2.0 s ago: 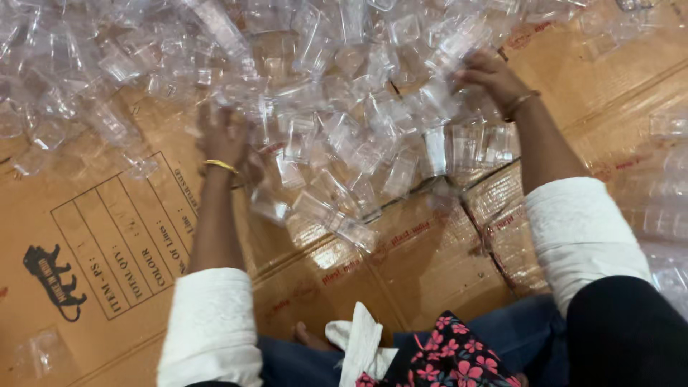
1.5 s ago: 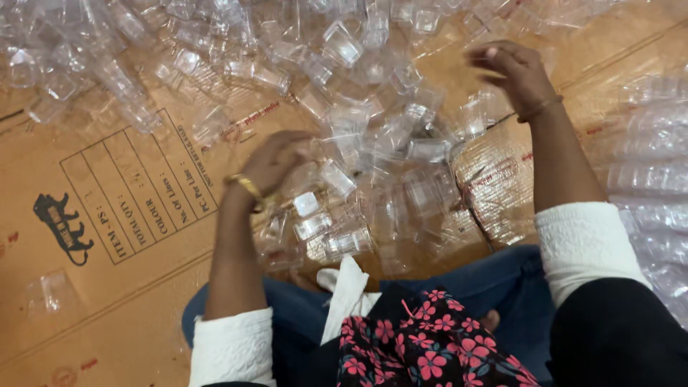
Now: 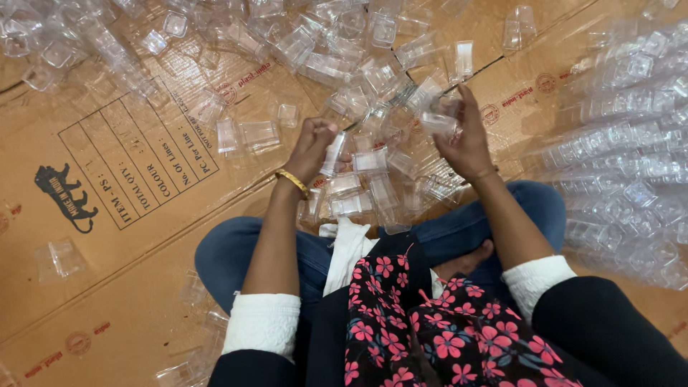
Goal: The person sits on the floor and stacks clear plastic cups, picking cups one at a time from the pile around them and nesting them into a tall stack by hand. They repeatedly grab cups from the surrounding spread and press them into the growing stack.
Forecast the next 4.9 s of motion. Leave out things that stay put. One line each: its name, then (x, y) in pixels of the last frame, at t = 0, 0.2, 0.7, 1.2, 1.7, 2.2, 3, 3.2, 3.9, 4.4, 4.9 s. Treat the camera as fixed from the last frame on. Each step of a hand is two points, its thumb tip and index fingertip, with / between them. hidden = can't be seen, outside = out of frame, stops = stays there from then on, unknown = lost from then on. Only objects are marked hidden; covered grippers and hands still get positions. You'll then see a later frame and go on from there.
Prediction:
stack of clear plastic cups: (333, 154) (337, 156) (345, 156) (353, 163) (364, 174) (347, 152) (319, 122) (318, 116) (347, 131) (370, 122) (415, 113)
left hand: (333, 129)/(330, 126) (344, 139)/(338, 127) (362, 162)/(345, 128) (366, 146)/(358, 120) (367, 149)/(371, 122) (336, 121)/(335, 97) (287, 97)/(274, 76) (304, 105)/(274, 73) (343, 133)/(327, 84) (361, 157)/(347, 97) (196, 256)/(195, 250)
right hand: (434, 137)/(453, 98) (408, 130)/(422, 87) (393, 133)/(415, 93) (447, 116)/(449, 100) (392, 129)/(384, 127) (392, 125)/(384, 119) (349, 172)/(347, 144) (344, 171)/(347, 129) (412, 105)/(447, 58) (372, 138)/(406, 82) (405, 129)/(455, 81)

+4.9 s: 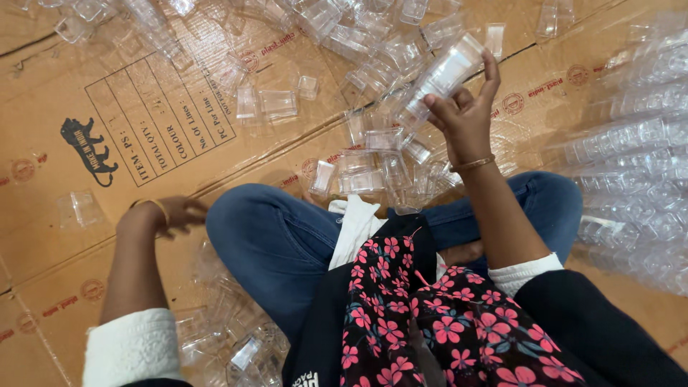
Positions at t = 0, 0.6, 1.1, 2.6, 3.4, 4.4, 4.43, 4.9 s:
stack of clear plastic cups: (439, 84) (453, 76) (404, 96) (382, 82) (397, 87) (407, 82) (412, 80) (416, 82)
left hand: (209, 215)/(208, 210) (348, 155)/(336, 136) (377, 130)/(363, 78) (360, 96)/(360, 78) (359, 98)/(367, 90) (340, 94)/(347, 94) (334, 92)/(339, 94) (348, 102)/(355, 103)
right hand: (427, 99)/(484, 53) (446, 93)/(494, 51) (447, 99)/(448, 90) (413, 98)/(431, 60) (402, 92)/(438, 50) (414, 82)/(449, 56) (417, 80)/(452, 55) (432, 79)/(456, 53)

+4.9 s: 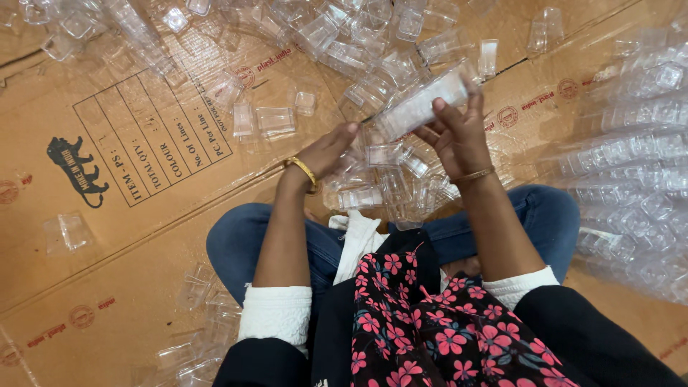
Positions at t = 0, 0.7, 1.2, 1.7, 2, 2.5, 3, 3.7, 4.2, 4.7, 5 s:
stack of clear plastic cups: (421, 105) (354, 127) (323, 107) (328, 122) (332, 120) (341, 113) (334, 111) (329, 115) (346, 121) (502, 157) hidden
left hand: (352, 125)/(357, 124) (355, 116)/(338, 71) (313, 86)/(277, 62) (258, 83)/(279, 91) (268, 82)/(296, 79) (279, 79)/(296, 72) (285, 77)/(288, 58) (286, 80)/(273, 55) (319, 91)/(317, 61) (295, 128)/(277, 103) (284, 134)/(260, 114)
right hand: (438, 104)/(460, 77) (380, 112)/(385, 78) (353, 163)/(349, 144) (356, 170)/(356, 148) (355, 172)/(370, 140) (361, 158)/(382, 123) (353, 162)/(371, 126) (346, 163)/(357, 134) (331, 163)/(365, 78) (530, 166)/(495, 139) (542, 182)/(527, 165)

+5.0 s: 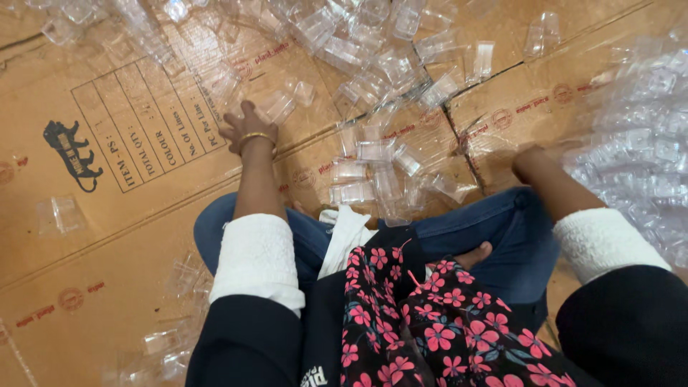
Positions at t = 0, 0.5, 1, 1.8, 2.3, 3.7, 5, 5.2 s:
stack of clear plastic cups: hidden hidden (360, 129) (343, 156) (352, 148) (323, 94) (322, 89) (318, 80)
clear plastic cup: (276, 108) (320, 94) hidden hidden hidden hidden hidden hidden
left hand: (276, 126)/(253, 104) (326, 122)/(301, 78) (363, 139)/(353, 121) (359, 131)/(351, 119) (347, 107)/(364, 104) (282, 70)/(277, 36) (286, 69)/(281, 40) (287, 74)/(292, 50)
right hand: (530, 183)/(518, 167) (464, 134)/(475, 111) (430, 140)/(436, 107) (407, 127)/(407, 120) (415, 183)/(411, 178) (352, 160)/(359, 123) (354, 144)/(353, 121) (351, 147)/(334, 130)

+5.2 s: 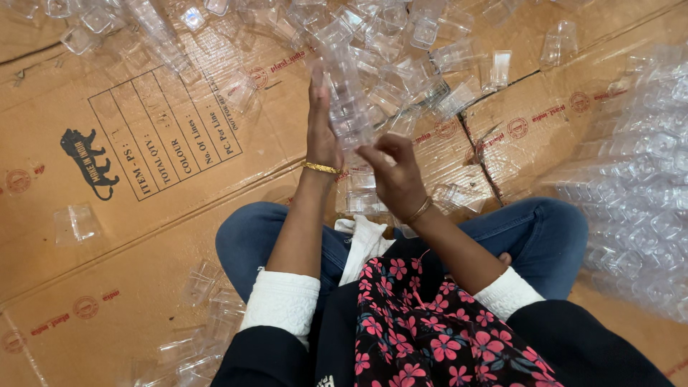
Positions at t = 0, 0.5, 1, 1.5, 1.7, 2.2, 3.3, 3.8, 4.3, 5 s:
stack of clear plastic cups: (346, 95) (359, 112) (412, 134) hidden hidden hidden hidden hidden hidden hidden
stack of clear plastic cups: hidden hidden hidden hidden hidden (398, 146) (375, 166) (357, 160) (371, 159) (376, 150)
left hand: (316, 89)/(319, 64) (329, 89)/(367, 71) (379, 133)/(376, 109) (383, 205)/(402, 164) (387, 193)/(411, 158) (377, 172)/(384, 150) (385, 139)/(374, 118) (360, 125)/(361, 123) (371, 117)/(382, 105) (371, 117)/(374, 87)
right hand: (378, 162)/(364, 146) (396, 130)/(429, 76) (434, 159)/(437, 87) (544, 179)/(555, 164) (562, 171)/(581, 145) (484, 184)/(486, 172) (422, 134)/(442, 112) (391, 144)/(400, 115) (429, 126)/(440, 107) (407, 106)/(401, 105)

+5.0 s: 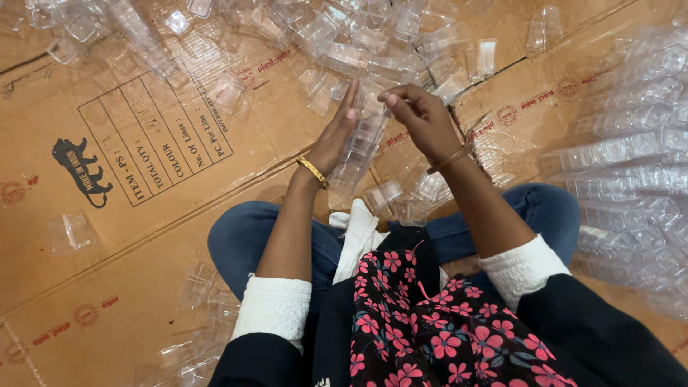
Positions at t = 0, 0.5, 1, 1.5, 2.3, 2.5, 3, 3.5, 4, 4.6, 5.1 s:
stack of clear plastic cups: (360, 142) (337, 104) (330, 101) (334, 97) (332, 95) (328, 96) (333, 91) (327, 90) (329, 84) (321, 114) (361, 118)
left hand: (351, 108)/(355, 79) (314, 86)/(296, 57) (310, 84)/(281, 54) (305, 82)/(283, 50) (309, 86)/(288, 44) (303, 85)/(285, 41) (297, 77)/(281, 43) (283, 77)/(274, 41) (287, 77)/(277, 43) (284, 90)/(313, 64) (339, 103)/(341, 72)
right hand: (388, 96)/(383, 96) (355, 164)/(357, 126) (351, 167)/(352, 126) (353, 161)/(365, 117) (349, 161)/(368, 116) (351, 155)/(362, 115) (344, 154)/(369, 113) (348, 155)/(363, 108) (345, 149)/(370, 112) (348, 178)/(354, 127) (356, 150)/(378, 64)

